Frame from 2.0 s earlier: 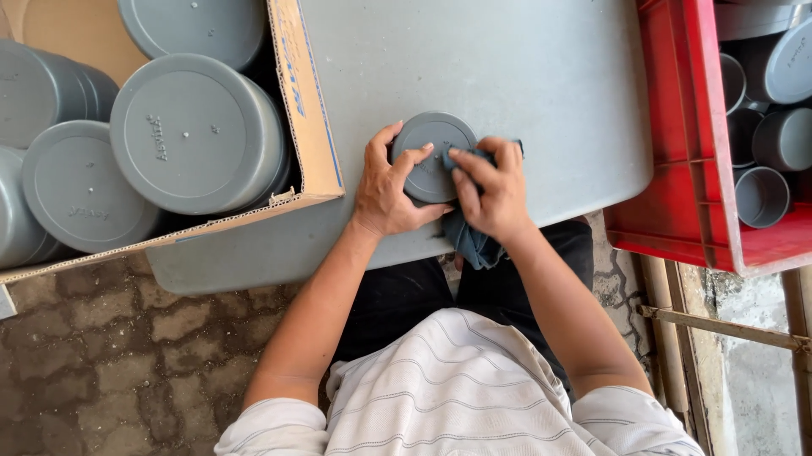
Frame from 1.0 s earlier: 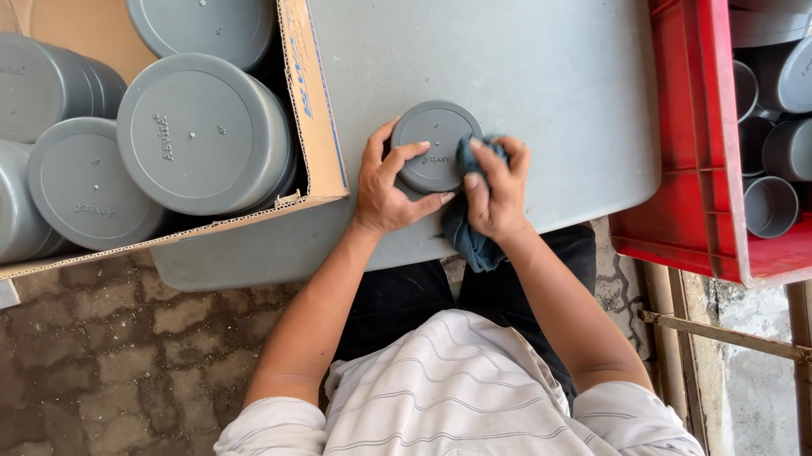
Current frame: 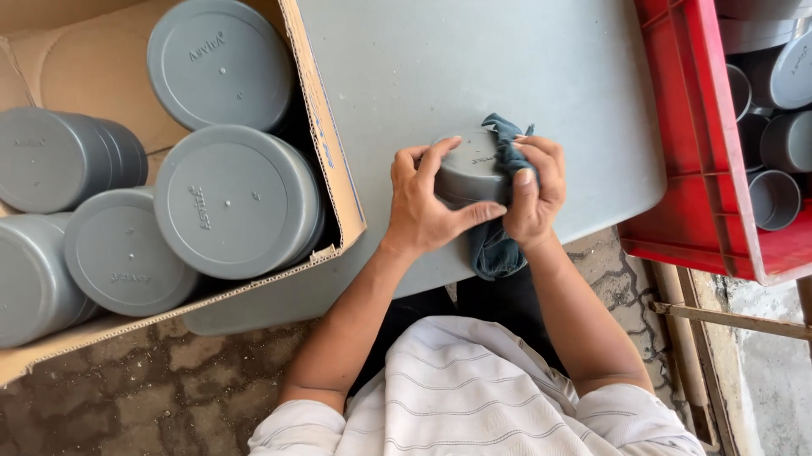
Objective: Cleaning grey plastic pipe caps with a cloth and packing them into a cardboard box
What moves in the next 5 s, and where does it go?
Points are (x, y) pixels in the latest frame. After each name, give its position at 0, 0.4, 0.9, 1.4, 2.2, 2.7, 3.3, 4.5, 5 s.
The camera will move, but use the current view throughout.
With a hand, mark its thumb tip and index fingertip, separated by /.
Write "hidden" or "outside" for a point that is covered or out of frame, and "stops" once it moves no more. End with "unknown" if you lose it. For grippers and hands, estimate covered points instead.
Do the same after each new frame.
small grey plastic pipe cap: (472, 168) (462, 176) (456, 170) (461, 167) (474, 171) (465, 175) (467, 176) (484, 182) (488, 185)
dark blue cloth: (502, 203) (495, 196) (490, 185) (505, 189) (514, 195) (508, 201) (512, 200) (521, 190) (525, 188)
left hand: (498, 215)/(454, 139) (492, 210)/(465, 158) (480, 188)/(455, 144) (467, 181)/(434, 145) (472, 204)/(441, 150) (459, 179)/(434, 143) (474, 179)/(443, 157) (467, 186)/(465, 172) (492, 197)/(464, 169)
right hand: (523, 172)/(514, 145) (524, 160)/(503, 143) (509, 153)/(483, 134) (521, 150)/(494, 133) (535, 158)/(506, 139) (528, 154)/(500, 140) (528, 157)/(502, 143) (532, 153)/(508, 142) (541, 161)/(515, 148)

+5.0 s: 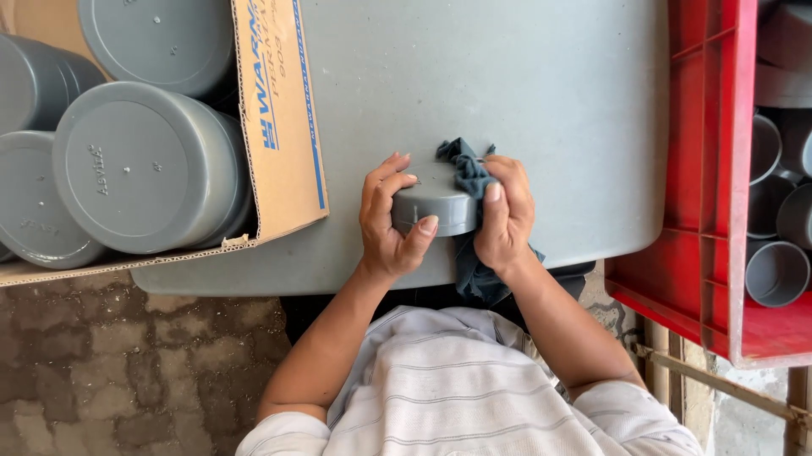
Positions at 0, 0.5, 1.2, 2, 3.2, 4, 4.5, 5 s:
small grey plastic pipe cap: (435, 206) (428, 197) (427, 211) (430, 200) (427, 194) (433, 186) (435, 183) (428, 197)
dark blue cloth: (476, 218) (475, 209) (463, 204) (473, 213) (465, 189) (477, 191) (471, 187) (469, 199)
left hand: (434, 222)/(415, 183) (436, 218)/(403, 154) (454, 236)/(423, 176) (433, 228)/(407, 181) (450, 221)/(437, 159) (440, 213)/(431, 170) (409, 200)/(420, 161) (402, 149)/(409, 143)
right hand: (497, 192)/(476, 170) (494, 200)/(476, 177) (464, 224)/(470, 175) (493, 205)/(487, 163) (467, 199)/(460, 163) (488, 190)/(486, 157) (470, 200)/(477, 167) (449, 182)/(468, 172)

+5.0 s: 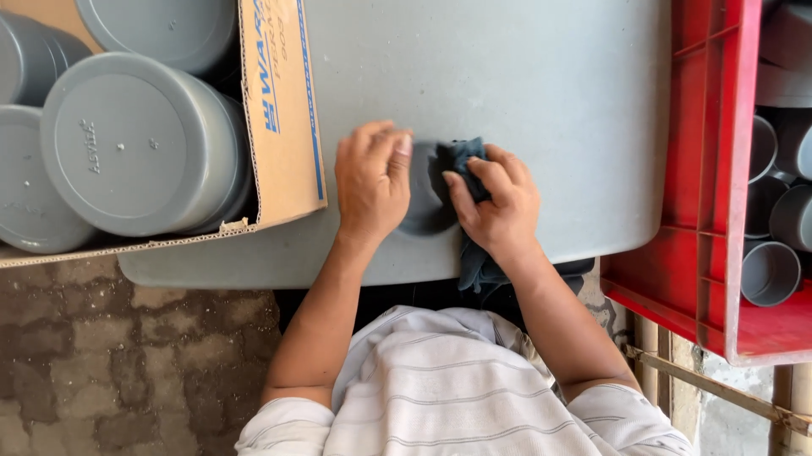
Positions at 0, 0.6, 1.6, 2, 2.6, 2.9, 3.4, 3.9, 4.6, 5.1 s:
dark blue cloth: (471, 193) (473, 211) (481, 213) (476, 216) (483, 212) (473, 199) (484, 212) (484, 217) stops
left hand: (405, 139)/(412, 134) (393, 171)/(399, 150) (420, 153)/(423, 149) (419, 148)/(418, 139) (427, 152)/(420, 156) (421, 149)/(422, 146) (400, 152)/(408, 144) (412, 150)/(416, 146) (403, 156)/(412, 142) (410, 147)/(418, 141)
right hand: (451, 175)/(471, 165) (463, 188)/(467, 167) (446, 156)/(446, 150) (453, 165)/(454, 152) (446, 161)/(444, 145) (435, 158)/(460, 130) (460, 160)/(474, 145) (451, 160)/(468, 136) (459, 166)/(475, 152) (460, 167)/(479, 151)

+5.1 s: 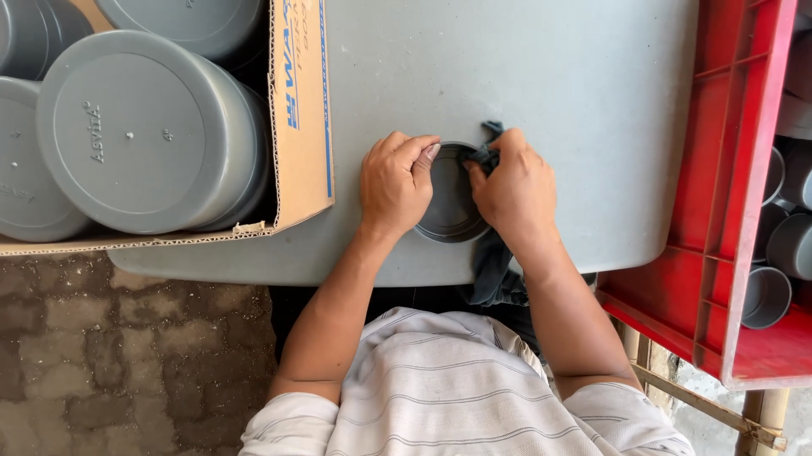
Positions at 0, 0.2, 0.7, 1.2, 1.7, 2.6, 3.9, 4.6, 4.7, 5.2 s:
dark blue cloth: (491, 225) (492, 224) (484, 228) (483, 228) (488, 227) (495, 231) (492, 230) (492, 234) (494, 235) (498, 182)
left hand: (430, 146)/(438, 141) (422, 159)/(433, 149) (425, 154)/(432, 150) (419, 148)/(432, 140) (419, 148)/(432, 137) (460, 160)/(458, 154) (420, 145)/(431, 138) (419, 137)/(426, 133) (422, 142)/(430, 119) (425, 158)/(437, 147)
right hand: (476, 170)/(497, 155) (467, 165)/(482, 151) (466, 171)/(485, 158) (470, 171)/(494, 161) (473, 171)/(494, 160) (457, 171)/(467, 154) (472, 163)/(497, 151) (489, 166)/(508, 169) (486, 166)/(511, 165) (443, 222)/(455, 188)

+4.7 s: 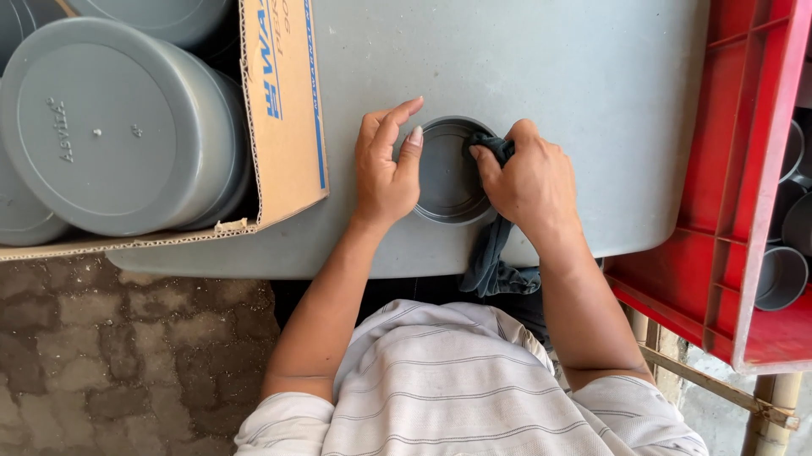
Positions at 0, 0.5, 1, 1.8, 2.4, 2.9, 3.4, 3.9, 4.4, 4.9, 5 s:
small grey plastic pipe cap: (454, 170) (445, 177) (440, 150) (449, 160) (451, 150) (454, 149) (457, 148) (454, 157) stops
dark blue cloth: (492, 224) (494, 169) (513, 192) (481, 161) (513, 202) (471, 194) (479, 199) (483, 197) (491, 202) stops
left hand: (413, 129)/(421, 105) (416, 146)/(429, 134) (388, 140)/(402, 135) (404, 145)/(423, 120) (399, 147)/(418, 118) (405, 149)/(422, 117) (411, 153)/(421, 112) (410, 138)/(423, 103) (418, 135)/(423, 106) (413, 136)/(426, 107) (411, 137)/(424, 107)
right hand: (483, 152)/(509, 150) (437, 213)/(450, 176) (556, 168)/(524, 160) (405, 227)/(408, 161) (569, 190)/(568, 190) (427, 219)/(449, 159) (399, 236)/(444, 142) (400, 222)/(426, 150) (395, 241)/(410, 164) (391, 220)/(449, 131) (397, 223)/(470, 147)

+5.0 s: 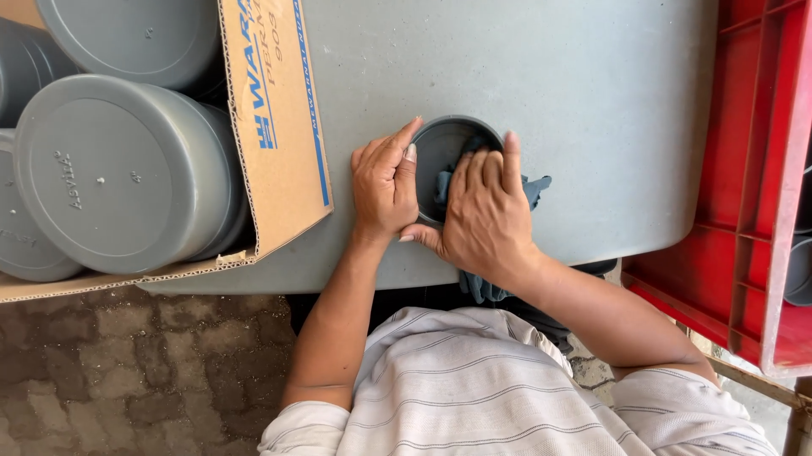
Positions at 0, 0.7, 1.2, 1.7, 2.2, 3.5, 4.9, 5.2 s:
small grey plastic pipe cap: (455, 170) (446, 184) (441, 176) (440, 186) (441, 184) (445, 198) (453, 185) (449, 188)
dark blue cloth: (490, 213) (491, 202) (494, 190) (491, 188) (495, 187) (497, 195) (502, 198) (497, 188)
left hand: (408, 151)/(419, 121) (420, 140)/(437, 129) (390, 151)/(404, 131) (405, 142)/(422, 131) (407, 152)/(404, 149) (418, 148)/(434, 141) (419, 150)/(418, 145) (421, 140)/(432, 137)
right hand: (400, 236)/(469, 156) (392, 265)/(412, 167) (394, 263)/(453, 174) (389, 255)/(427, 160) (389, 266)/(434, 172) (390, 263)/(424, 175) (407, 258)/(443, 169) (404, 274)/(412, 191)

